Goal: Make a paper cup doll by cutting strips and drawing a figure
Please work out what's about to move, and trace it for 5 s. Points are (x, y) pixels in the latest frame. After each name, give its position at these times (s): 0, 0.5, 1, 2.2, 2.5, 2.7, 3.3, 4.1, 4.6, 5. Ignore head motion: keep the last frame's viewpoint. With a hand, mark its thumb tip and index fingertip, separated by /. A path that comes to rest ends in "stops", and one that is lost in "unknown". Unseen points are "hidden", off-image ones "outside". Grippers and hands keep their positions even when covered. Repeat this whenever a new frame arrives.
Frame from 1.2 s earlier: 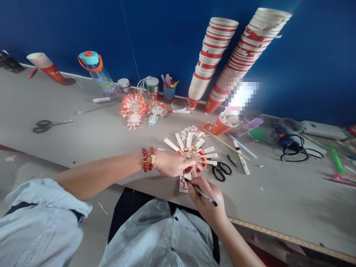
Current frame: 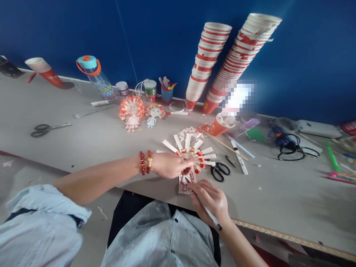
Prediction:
black and clear pen: (206, 208) (197, 207) (199, 206) (208, 182) (203, 180) (203, 180) (201, 181) (200, 186) (204, 182) (202, 182)
left hand: (181, 170)/(191, 174) (180, 172)/(189, 174) (173, 179)/(181, 178) (171, 177)/(183, 180) (173, 178)/(182, 180) (174, 178)/(180, 179) (173, 178)/(181, 179) (173, 178)/(184, 178) (172, 177)/(182, 179) (173, 181)/(182, 181)
right hand: (193, 191)/(187, 187) (191, 192)/(184, 189) (192, 191)/(185, 187) (195, 178)/(190, 178) (192, 177)/(188, 177) (191, 177)/(188, 177) (191, 178)/(187, 177) (190, 182)/(186, 182) (193, 178)/(189, 177) (191, 178)/(187, 177)

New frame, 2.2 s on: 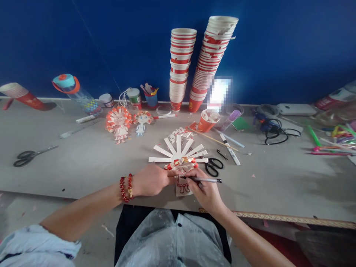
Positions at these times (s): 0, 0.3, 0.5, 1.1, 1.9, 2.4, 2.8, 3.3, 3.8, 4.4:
black and clear pen: (202, 179) (198, 179) (198, 179) (196, 180) (196, 185) (199, 180) stops
left hand: (167, 182)/(179, 182) (170, 182)/(178, 182) (170, 182)/(177, 182) (169, 182)/(177, 182) (169, 182)/(180, 180) (168, 182)/(178, 181) (170, 185)/(179, 184) (170, 186)/(180, 185) (167, 181)/(174, 176) (166, 181)/(178, 172)

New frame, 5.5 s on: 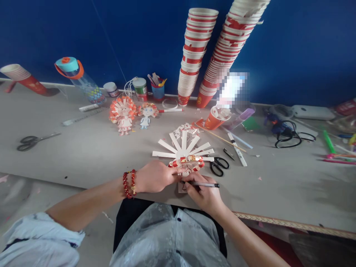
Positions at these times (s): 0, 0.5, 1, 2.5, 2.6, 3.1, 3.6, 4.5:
black and clear pen: (201, 184) (215, 186) (239, 197) (219, 160) (218, 161) (221, 170) stops
red and white paper cup doll: (186, 169) (187, 169) (186, 169) (151, 127) (151, 127) (149, 125) (148, 120) (147, 119)
left hand: (173, 180)/(184, 178) (171, 180)/(185, 178) (165, 178)/(181, 170) (143, 122)/(137, 126) (144, 123)/(136, 127) (141, 122)/(139, 123) (141, 115)/(140, 110) (147, 136)/(151, 137)
right hand: (189, 183)/(186, 184) (196, 182)/(193, 183) (221, 179)/(217, 172) (208, 150)/(202, 145) (206, 151)/(200, 148) (204, 159)/(200, 154) stops

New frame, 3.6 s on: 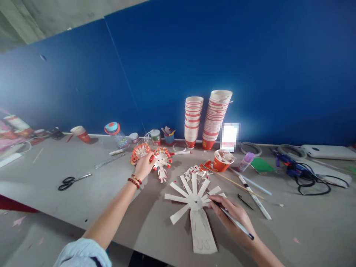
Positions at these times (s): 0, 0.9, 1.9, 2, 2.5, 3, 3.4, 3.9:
black and clear pen: (231, 218) (232, 219) (231, 219) (232, 220) (239, 221) (243, 227) (248, 241) (239, 241)
left hand: (155, 158)/(155, 154) (160, 179)/(163, 179) (162, 176)/(165, 167) (161, 175)/(164, 166) (157, 181)/(163, 174) (159, 182)/(162, 177) (181, 226)/(194, 220) (199, 258)/(209, 241)
right hand: (214, 205)/(208, 199) (215, 205)/(209, 199) (213, 205)/(207, 200) (214, 205)/(209, 200) (221, 208)/(214, 201) (223, 211)/(217, 206) (225, 233)/(225, 235) (219, 234)/(220, 238)

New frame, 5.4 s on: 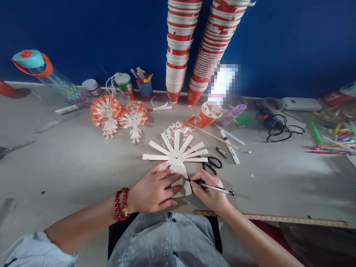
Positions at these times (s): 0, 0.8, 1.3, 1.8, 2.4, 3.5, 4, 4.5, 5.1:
right hand: (194, 181)/(193, 185) (195, 183)/(195, 188) (195, 183)/(195, 188) (195, 183)/(195, 187) (196, 183)/(196, 188) (198, 182)/(198, 187) (197, 182)/(197, 187) (197, 178)/(197, 179) (198, 177)/(196, 173)

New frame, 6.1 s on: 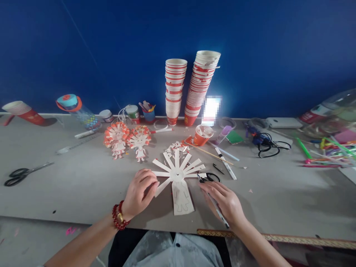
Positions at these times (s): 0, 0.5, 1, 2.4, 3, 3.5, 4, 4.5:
black and clear pen: (214, 202) (219, 191) (220, 168) (221, 176) stops
white marker with red cap: (162, 131) (162, 131) (162, 131) (162, 131) (162, 131) (162, 131) (164, 130) (175, 132)
left hand: (155, 182)/(157, 188) (152, 175)/(151, 171) (155, 173)/(151, 175) (164, 188)/(171, 184) (163, 180)/(169, 180) (157, 152)/(159, 153) (168, 130)/(167, 125) (171, 134)/(173, 134)
right hand: (208, 191)/(197, 186) (212, 183)/(205, 172) (222, 168)/(209, 159) (222, 167)/(222, 170) (218, 162)/(216, 165) (226, 160)/(224, 162) (231, 164)/(228, 168) (223, 167)/(222, 170)

